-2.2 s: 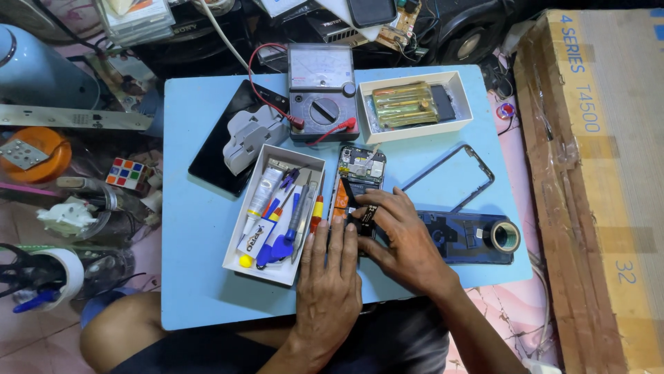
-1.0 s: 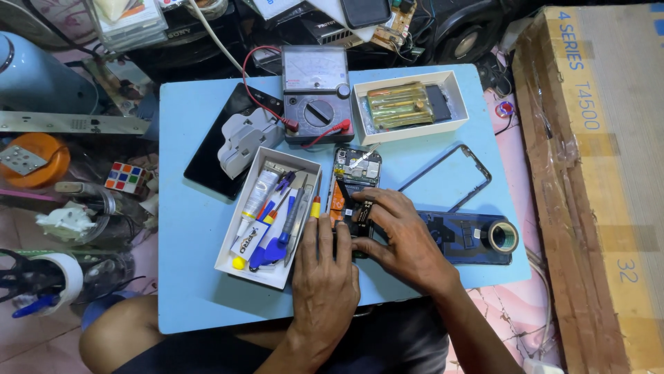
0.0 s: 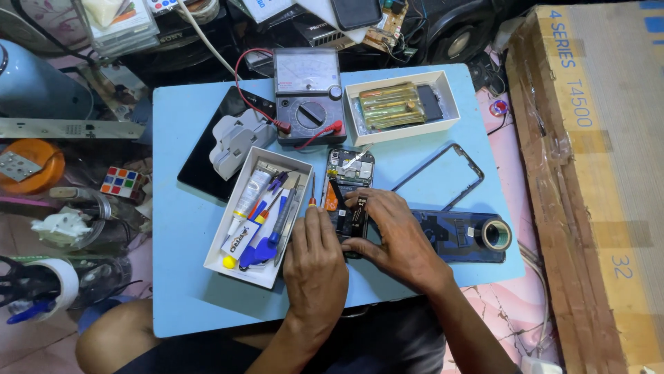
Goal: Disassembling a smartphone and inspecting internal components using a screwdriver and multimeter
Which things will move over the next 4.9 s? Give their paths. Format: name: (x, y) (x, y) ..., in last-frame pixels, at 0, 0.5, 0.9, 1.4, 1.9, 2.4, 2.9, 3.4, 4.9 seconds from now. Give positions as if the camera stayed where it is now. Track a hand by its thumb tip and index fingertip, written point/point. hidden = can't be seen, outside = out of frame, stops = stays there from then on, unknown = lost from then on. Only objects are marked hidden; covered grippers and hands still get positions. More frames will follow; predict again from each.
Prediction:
left hand: (328, 233)/(321, 207) (324, 248)/(319, 212) (332, 246)/(322, 214) (332, 243)/(322, 216) (335, 247)/(317, 221) (261, 228)/(264, 215) (266, 224)/(282, 206) (270, 216)/(284, 209) (275, 219)/(287, 202)
right hand: (340, 246)/(345, 204) (343, 243)/(338, 228) (343, 245)/(337, 231) (338, 250)/(332, 215) (341, 249)/(340, 211) (340, 245)/(333, 220) (340, 242)/(334, 232) stops

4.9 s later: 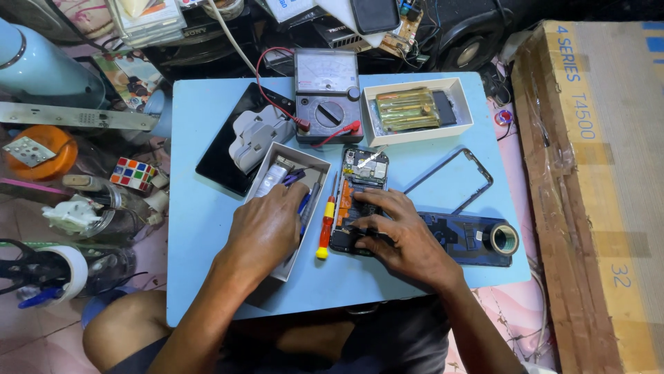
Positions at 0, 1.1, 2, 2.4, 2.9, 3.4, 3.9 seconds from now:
blue plastic pry tool: (304, 203) (270, 173) (300, 204) (318, 221) (335, 231) (340, 226) (351, 226)
left hand: (290, 214)/(302, 198) (252, 159)/(259, 155) (344, 194)/(360, 183) (319, 233)/(317, 221) (341, 237)/(342, 223) (348, 231)/(346, 219) (352, 228)/(355, 224)
right hand: (353, 240)/(352, 227) (355, 239)/(349, 230) (355, 239)/(353, 206) (374, 243)/(355, 240) (370, 255)/(357, 245) (377, 249)/(361, 242) (353, 259)/(357, 202)

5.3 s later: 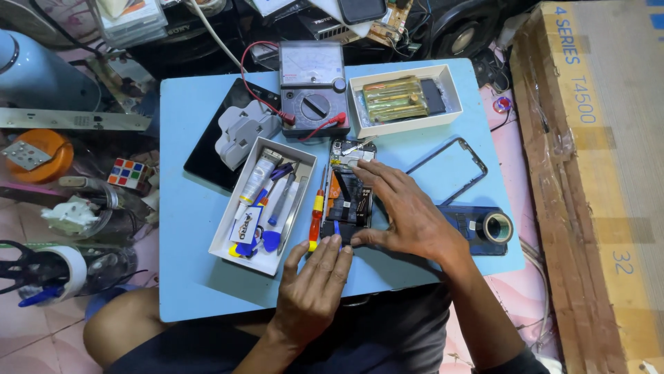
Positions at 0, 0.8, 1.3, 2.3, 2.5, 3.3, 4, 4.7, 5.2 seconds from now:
blue plastic pry tool: (336, 233) (336, 234) (335, 235) (333, 232) (313, 260) hidden hidden (268, 211) (268, 211)
black phone battery: (352, 195) (352, 195) (352, 195) (350, 197) (350, 196) (357, 179) (376, 165) (402, 151) (411, 162)
left hand: (342, 266)/(349, 249) (322, 238)/(342, 232) (332, 269)/(350, 249) (330, 258)/(345, 241) (322, 299)/(318, 278) (318, 189)/(335, 164) (318, 170)/(325, 148) (301, 150)/(306, 140) (299, 150)/(305, 140)
right hand: (351, 243)/(352, 169) (353, 224)/(353, 167) (355, 229)/(351, 167) (373, 223)/(358, 175) (368, 222)/(355, 179) (371, 184)/(365, 176) (390, 165)/(380, 168) (417, 160)/(412, 155) (427, 172)/(408, 164)

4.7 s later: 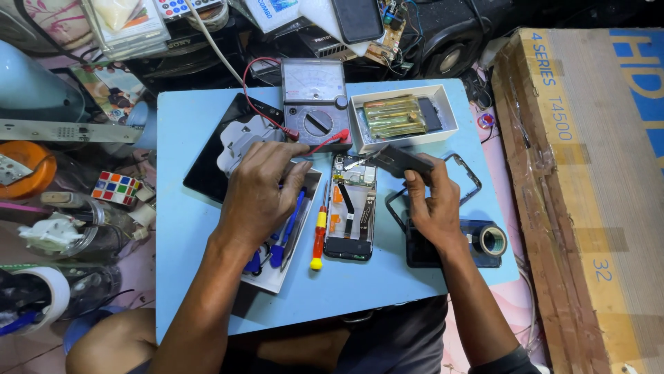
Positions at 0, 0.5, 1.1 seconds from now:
right hand: (416, 171)/(411, 166) (425, 182)/(407, 175) (410, 197)/(384, 183)

